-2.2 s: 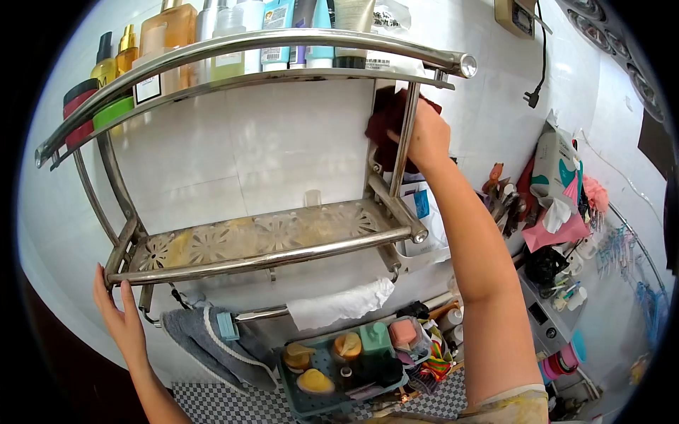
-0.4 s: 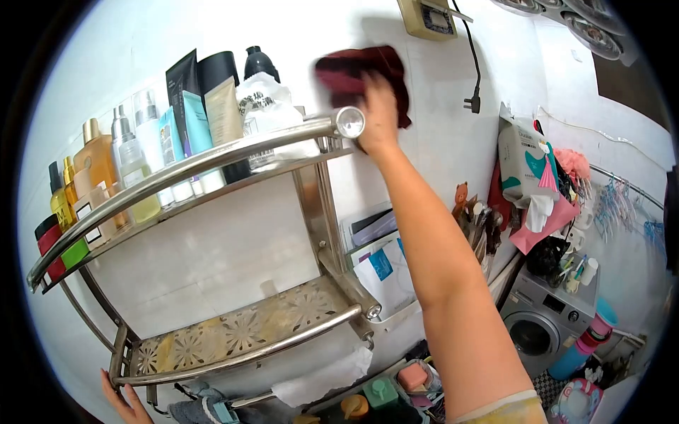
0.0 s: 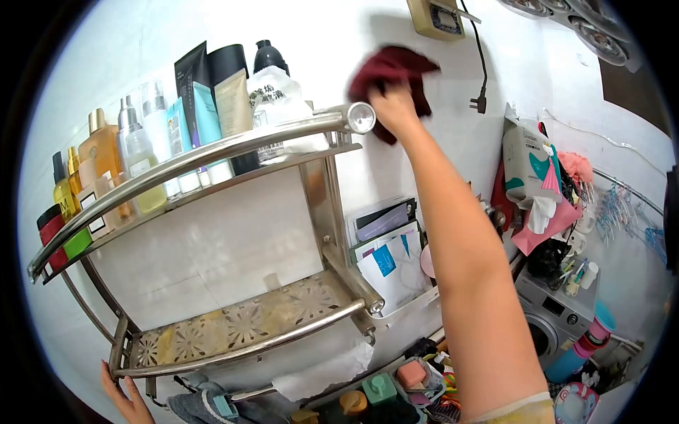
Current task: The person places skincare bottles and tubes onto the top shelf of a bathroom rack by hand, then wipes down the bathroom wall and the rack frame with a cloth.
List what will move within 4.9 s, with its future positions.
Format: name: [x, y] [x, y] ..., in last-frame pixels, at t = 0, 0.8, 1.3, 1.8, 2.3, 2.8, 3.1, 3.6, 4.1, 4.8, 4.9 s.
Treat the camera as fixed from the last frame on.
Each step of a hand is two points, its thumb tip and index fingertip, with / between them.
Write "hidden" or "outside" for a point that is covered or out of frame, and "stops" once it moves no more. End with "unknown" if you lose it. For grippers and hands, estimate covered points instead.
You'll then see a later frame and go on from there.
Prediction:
dark red cloth: [393, 83] [375, 152] [428, 179] [290, 211] [178, 240] [266, 210] [200, 233] [123, 262] [111, 266] [255, 222] [253, 222]
right hand: [368, 86]/[371, 76] [367, 168]/[363, 150] [432, 158]/[424, 157] [275, 233]/[266, 214] [183, 280]/[184, 272] [270, 243]/[257, 214] [209, 260]/[199, 235] [130, 281]/[122, 261] [117, 287]/[106, 267] [263, 251]/[258, 227] [262, 249]/[256, 229]

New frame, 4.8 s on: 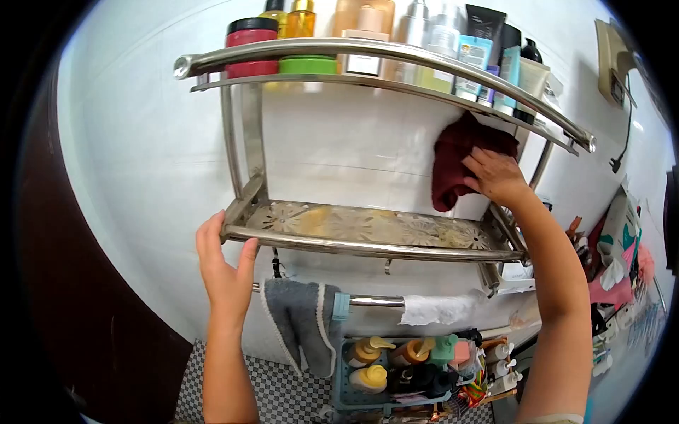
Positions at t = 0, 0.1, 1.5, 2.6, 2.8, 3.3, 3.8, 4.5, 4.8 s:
dark red cloth: [467, 157] [465, 156] [379, 168] [288, 167] [303, 171] [417, 184] [473, 173] [520, 197] [581, 288]
left hand: [249, 240]/[223, 212] [250, 240]/[224, 213] [246, 241]/[221, 212] [250, 241]/[220, 216] [246, 240]/[219, 215] [246, 239]/[221, 214] [248, 237]/[224, 212] [243, 237]/[218, 206] [409, 234]/[422, 214]
right hand: [462, 182]/[464, 162] [461, 181]/[464, 162] [386, 199]/[369, 178] [287, 192]/[277, 197] [305, 196]/[294, 199] [428, 201]/[410, 210] [479, 193]/[480, 193] [532, 223]/[524, 209] [582, 306]/[594, 289]

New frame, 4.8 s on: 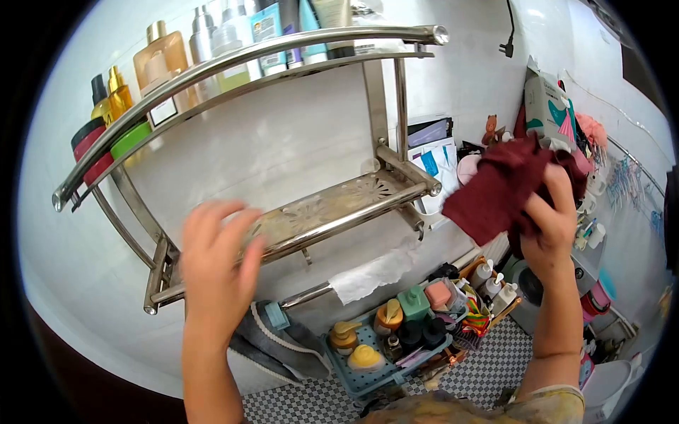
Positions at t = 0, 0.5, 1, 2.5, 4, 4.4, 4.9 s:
dark red cloth: [509, 191] [573, 286] [556, 293] [414, 326] [484, 364] [484, 364] [486, 341]
small clear plastic cap: [369, 166] [382, 165] [378, 146] [458, 368] hidden hidden hidden
left hand: [254, 239]/[250, 216] [358, 171]/[376, 157] [368, 158]/[370, 147] [431, 367]/[438, 358] [490, 345]/[491, 355] [483, 357]/[489, 348] [486, 350]/[489, 307]
right hand: [513, 213]/[517, 189] [578, 296]/[583, 280] [569, 298]/[573, 283] [437, 351]/[450, 320] [619, 382]/[624, 381] [592, 396]/[596, 395] [504, 365]/[508, 341]

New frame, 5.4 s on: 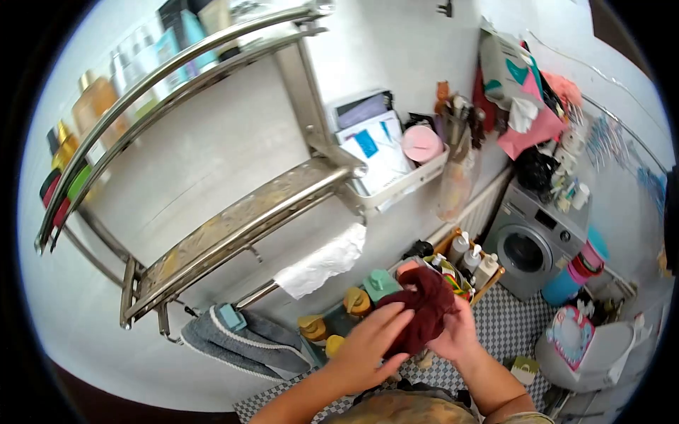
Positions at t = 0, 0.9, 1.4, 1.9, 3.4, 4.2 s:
dark red cloth: [418, 310] [223, 165] [232, 169] [247, 162] [168, 212] [178, 196]
left hand: [406, 356]/[409, 313] [129, 321]/[112, 308] stops
right hand: [451, 295]/[422, 286] [243, 163]/[230, 157] [251, 161]/[246, 159] [267, 162]/[259, 160] [179, 202]/[173, 205] [197, 204]/[191, 210]

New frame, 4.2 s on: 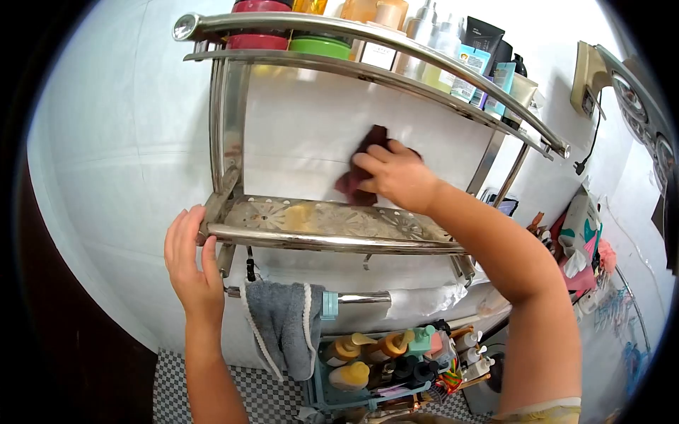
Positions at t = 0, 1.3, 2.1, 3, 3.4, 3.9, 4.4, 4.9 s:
dark red cloth: [369, 166] [269, 150] [322, 171] [473, 188] [444, 182] [239, 153] [246, 189] [245, 190]
right hand: [381, 188]/[366, 187] [280, 173]/[260, 162] [338, 184]/[321, 185] [474, 193]/[474, 192] [457, 188]/[441, 184] [253, 167]/[241, 156] [248, 190]/[228, 179] [243, 188]/[232, 182]

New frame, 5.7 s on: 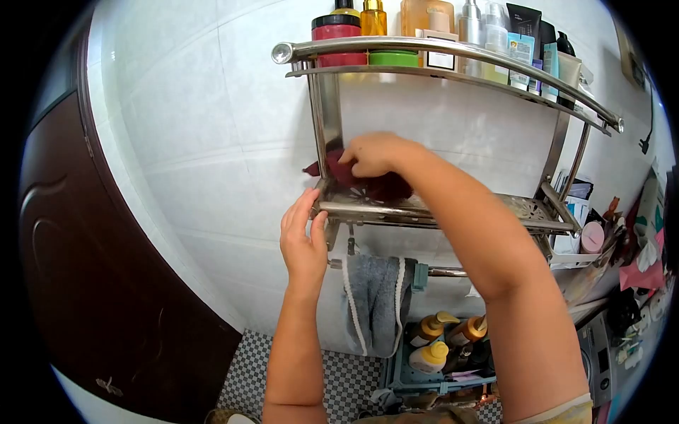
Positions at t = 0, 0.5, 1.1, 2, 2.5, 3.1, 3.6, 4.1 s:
dark red cloth: [356, 176] [406, 158] [314, 271] [275, 153] [322, 108] [322, 130] [325, 156] [327, 130]
left hand: [321, 214]/[314, 192] [317, 216]/[304, 187] [302, 277]/[290, 245] [250, 160]/[254, 126] [331, 89]/[304, 88] [320, 114]/[311, 115] [323, 145]/[320, 135] [300, 97]/[316, 92]
right hand: [359, 169]/[344, 164] [403, 139]/[385, 126] [316, 236]/[291, 221] [463, 232]/[460, 205] [465, 235]/[465, 210] stops

